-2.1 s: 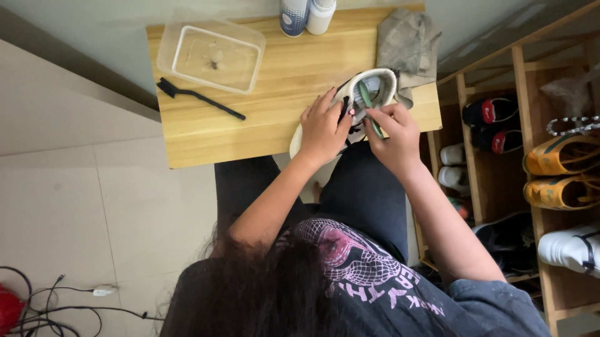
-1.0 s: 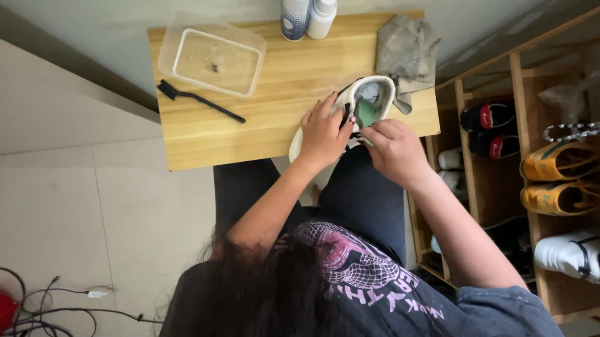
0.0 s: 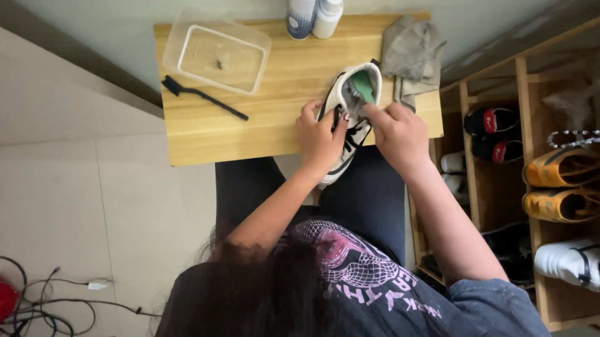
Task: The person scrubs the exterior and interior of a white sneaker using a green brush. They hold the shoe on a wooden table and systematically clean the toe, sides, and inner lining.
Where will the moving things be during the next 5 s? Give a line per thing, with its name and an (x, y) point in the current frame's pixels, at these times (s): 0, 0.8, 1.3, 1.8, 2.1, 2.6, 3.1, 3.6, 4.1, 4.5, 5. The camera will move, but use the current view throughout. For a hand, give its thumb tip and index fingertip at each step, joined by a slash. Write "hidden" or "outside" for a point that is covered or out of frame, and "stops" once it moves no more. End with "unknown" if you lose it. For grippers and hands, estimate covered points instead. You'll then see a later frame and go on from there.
green scrub brush: (367, 96) (367, 110) (369, 103) (368, 95) (368, 95) (362, 106) (360, 105) (361, 109) (362, 113) (371, 100) (365, 107)
left hand: (345, 119)/(337, 114) (355, 124)/(348, 119) stops
right hand: (378, 116)/(366, 109) (376, 122)/(381, 127) (373, 118)/(373, 114) (378, 115)/(373, 100) (378, 110)/(375, 100) (366, 116)/(371, 116) (370, 124)/(365, 108) (369, 128)/(370, 126) (370, 125)/(369, 129) (380, 114)/(381, 116) (371, 119)/(371, 121)

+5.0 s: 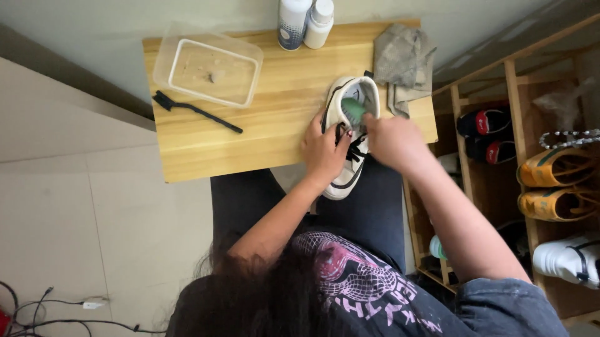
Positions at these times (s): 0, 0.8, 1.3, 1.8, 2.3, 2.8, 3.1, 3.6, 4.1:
green scrub brush: (361, 116) (360, 123) (366, 110) (370, 108) (377, 106) (369, 103) (362, 104) (370, 104) (370, 121)
right hand: (367, 127)/(367, 129) (368, 134)/(367, 139) (373, 127)/(374, 128) (380, 123)/(375, 121) (392, 109)/(382, 104) (380, 101)/(384, 98) (370, 99)/(379, 91) (381, 107)/(387, 107) (375, 136)/(380, 128)

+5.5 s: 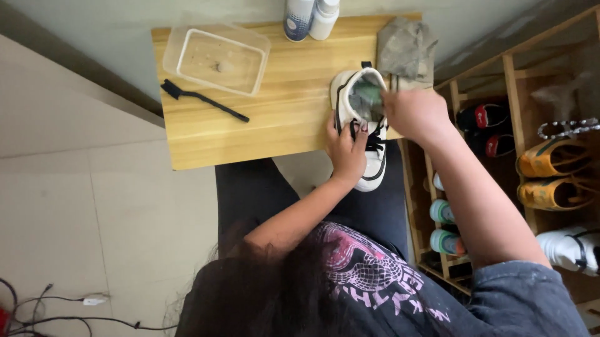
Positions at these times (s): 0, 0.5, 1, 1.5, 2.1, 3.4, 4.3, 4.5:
green scrub brush: (378, 95) (372, 96) (372, 108) (373, 98) (373, 101) (390, 71) (263, 49) (262, 63)
left hand: (365, 127)/(356, 130) (365, 126)/(357, 131) (364, 125)/(356, 129) (361, 83)/(355, 63) (355, 81)/(361, 70) (347, 80)/(357, 77) (341, 87)/(343, 72) (340, 88)/(341, 74)
right hand: (385, 105)/(388, 108) (379, 107)/(378, 111) (381, 117)/(379, 118) (378, 99)/(382, 110) (382, 111)/(378, 111) (401, 58)/(395, 61) (272, 52)/(266, 52) (270, 67)/(270, 72)

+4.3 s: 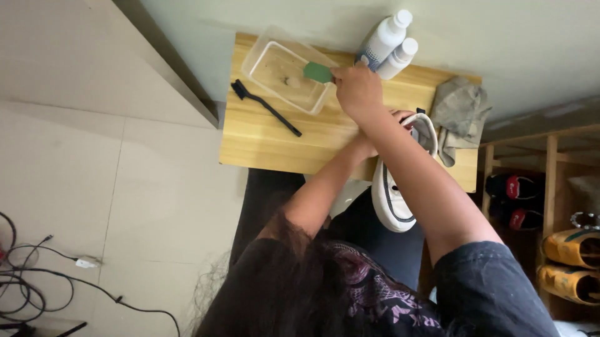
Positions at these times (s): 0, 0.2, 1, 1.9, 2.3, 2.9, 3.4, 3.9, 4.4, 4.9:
green scrub brush: (331, 75) (326, 87) (357, 88) (426, 135) (445, 127) (436, 127) (440, 126) (450, 120) (439, 123) (434, 128)
left hand: (396, 128)/(400, 114) (394, 128)/(397, 115) (395, 141)/(393, 122) (394, 146)/(404, 118) (396, 148)/(411, 118) (396, 142)/(407, 116) (395, 144)/(411, 120) stops
right hand: (339, 79)/(333, 78) (332, 92)/(330, 96) (366, 94)/(361, 91) (433, 134)/(439, 136) (454, 125)/(459, 127) (447, 118)/(443, 131) (452, 116)/(456, 130) (476, 106)/(477, 130) (449, 112)/(454, 127) (443, 124)/(448, 133)

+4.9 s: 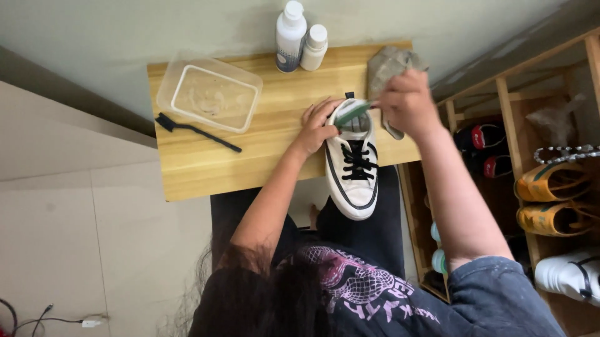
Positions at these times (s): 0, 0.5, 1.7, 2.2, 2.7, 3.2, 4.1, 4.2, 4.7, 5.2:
green scrub brush: (367, 107) (364, 110) (385, 97) (381, 98) (374, 104) (372, 102) (388, 94) (371, 104) (368, 103) (370, 99)
right hand: (375, 100)/(382, 107) (369, 101)/(377, 110) (394, 92)/(399, 94) (389, 90)/(391, 94) (381, 97)/(383, 100) (379, 97)/(379, 101) (395, 91)/(396, 86) (377, 100)/(378, 102) (380, 88)/(374, 101) (376, 88)/(376, 95)

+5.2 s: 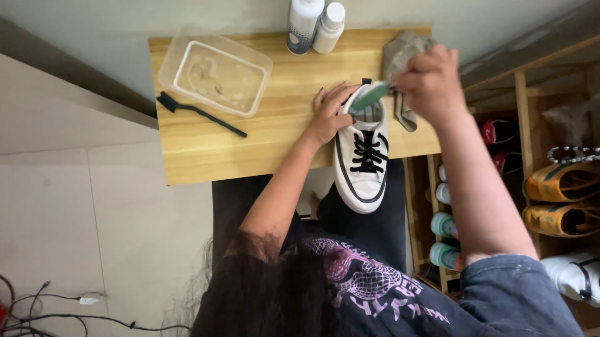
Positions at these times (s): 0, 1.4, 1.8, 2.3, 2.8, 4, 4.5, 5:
green scrub brush: (386, 88) (425, 81) (412, 100) (379, 103) (394, 98) (399, 123) (409, 125) (389, 109)
right hand: (394, 75)/(393, 83) (447, 72)/(437, 77) (414, 98)/(428, 96) (391, 96)/(391, 104) (412, 89)/(414, 107) (403, 125)/(404, 127) (427, 130)/(440, 123) (407, 105)/(412, 103)

